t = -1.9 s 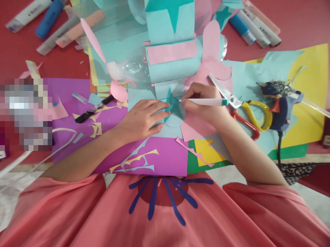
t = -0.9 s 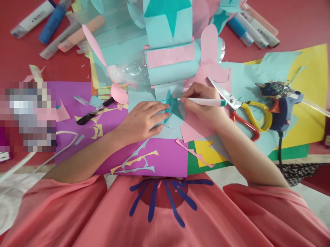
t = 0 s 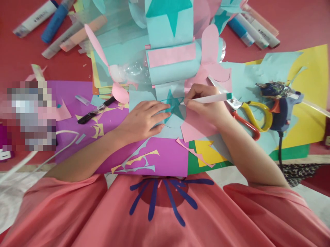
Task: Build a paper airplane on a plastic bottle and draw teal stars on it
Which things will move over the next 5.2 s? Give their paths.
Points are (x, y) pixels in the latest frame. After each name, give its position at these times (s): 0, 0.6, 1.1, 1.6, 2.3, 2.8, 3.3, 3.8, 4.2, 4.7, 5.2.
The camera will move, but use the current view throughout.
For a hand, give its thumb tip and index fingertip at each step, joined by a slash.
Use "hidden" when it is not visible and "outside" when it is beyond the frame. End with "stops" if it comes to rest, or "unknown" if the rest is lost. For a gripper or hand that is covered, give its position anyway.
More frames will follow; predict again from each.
white marker with teal end: (208, 99) (204, 102) (208, 99) (207, 97) (213, 95) (207, 97) (209, 95) (210, 93) (212, 92) (211, 93) (208, 98)
right hand: (187, 103)/(193, 105) (184, 102)/(188, 104) (188, 102)/(195, 104) (187, 98)/(193, 100) (189, 94)/(199, 102) (187, 98)/(198, 101) (186, 95)/(196, 101) (189, 94)/(195, 101) (189, 94)/(196, 101) (187, 95)/(197, 101) (187, 97)/(196, 104)

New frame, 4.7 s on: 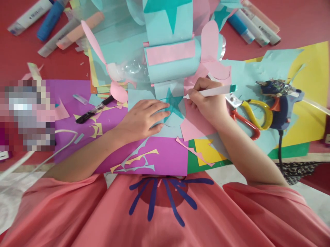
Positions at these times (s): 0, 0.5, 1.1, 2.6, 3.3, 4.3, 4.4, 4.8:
white marker with teal end: (211, 92) (208, 96) (210, 98) (182, 110) (183, 109) stops
right hand: (186, 93)/(196, 100) (186, 96)/(195, 103) (186, 97)/(194, 104) (168, 109)/(166, 110) (169, 110)/(167, 110) (169, 110)/(168, 110) stops

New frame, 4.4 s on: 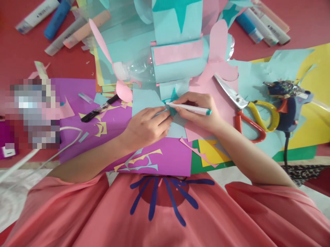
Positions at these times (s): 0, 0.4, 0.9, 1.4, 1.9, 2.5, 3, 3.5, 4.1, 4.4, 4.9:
white marker with teal end: (191, 108) (191, 108) (192, 107) (195, 103) (193, 107) (194, 107) (193, 106) (191, 105) (194, 106) (198, 100) (193, 109)
right hand: (174, 110)/(172, 110) (175, 109)/(174, 111) (175, 109)/(176, 110) (179, 100)/(181, 103) (176, 109)/(176, 110) (177, 108)/(178, 110) (177, 106)/(179, 109) (176, 106)/(179, 108) (177, 106)/(181, 110) (180, 97)/(182, 102) (176, 109)/(177, 111)

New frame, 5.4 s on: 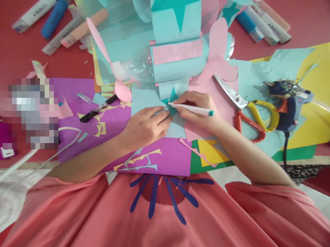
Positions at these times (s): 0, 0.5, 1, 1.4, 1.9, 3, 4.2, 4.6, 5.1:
white marker with teal end: (192, 108) (192, 108) (191, 107) (194, 107) (193, 106) (195, 107) (206, 97) (207, 100) (201, 105)
right hand: (176, 109)/(178, 111) (177, 107)/(178, 109) (176, 107)/(177, 108) (176, 107)/(177, 108) (175, 106)/(177, 107) (177, 107)/(180, 109) (186, 94)/(183, 101) (178, 100)/(188, 110) (175, 104)/(187, 112)

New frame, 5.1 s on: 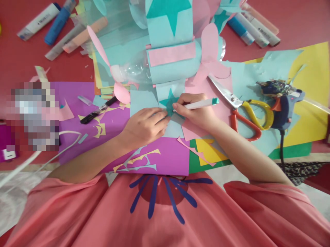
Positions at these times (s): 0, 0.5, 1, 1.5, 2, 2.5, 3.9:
white marker with teal end: (197, 105) (210, 110) (214, 96) (205, 94) (206, 93) (206, 91) (185, 112)
clear marker cap: (85, 100) (85, 100) (85, 100) (87, 100) (89, 100) hidden (166, 114)
left hand: (164, 123)/(169, 121) (164, 123)/(167, 121) (164, 122)/(168, 121) (121, 98)/(124, 84) (91, 95)/(93, 92) (154, 103)/(164, 96) (160, 117)/(171, 112)
right hand: (173, 105)/(184, 112) (179, 105)/(184, 113) (189, 93)/(192, 94) (188, 92)/(187, 92) (193, 90)/(186, 92) (199, 85)/(184, 92) (182, 114)/(174, 113)

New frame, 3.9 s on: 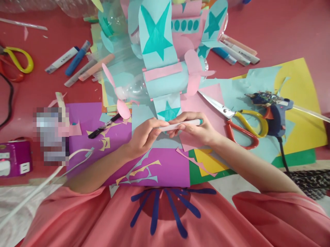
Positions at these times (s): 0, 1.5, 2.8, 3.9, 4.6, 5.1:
white marker with teal end: (180, 126) (88, 104) stops
white marker with teal end: (236, 54) (252, 94) (184, 128) (196, 138) (181, 141) (189, 125)
clear marker cap: (162, 129) (89, 119) stops
clear marker cap: hidden (209, 110) (170, 129) (177, 139) (166, 143) (162, 130)
left hand: (158, 131)/(167, 126) (168, 133)/(174, 117) (170, 133)/(174, 128) (175, 141)/(173, 139) (162, 146)/(149, 144) (166, 131)/(164, 135)
right hand: (177, 128)/(169, 127) (217, 103)/(221, 100) (173, 132)/(177, 130) (181, 143)/(183, 143) (186, 142)/(191, 144) (184, 121)/(180, 126)

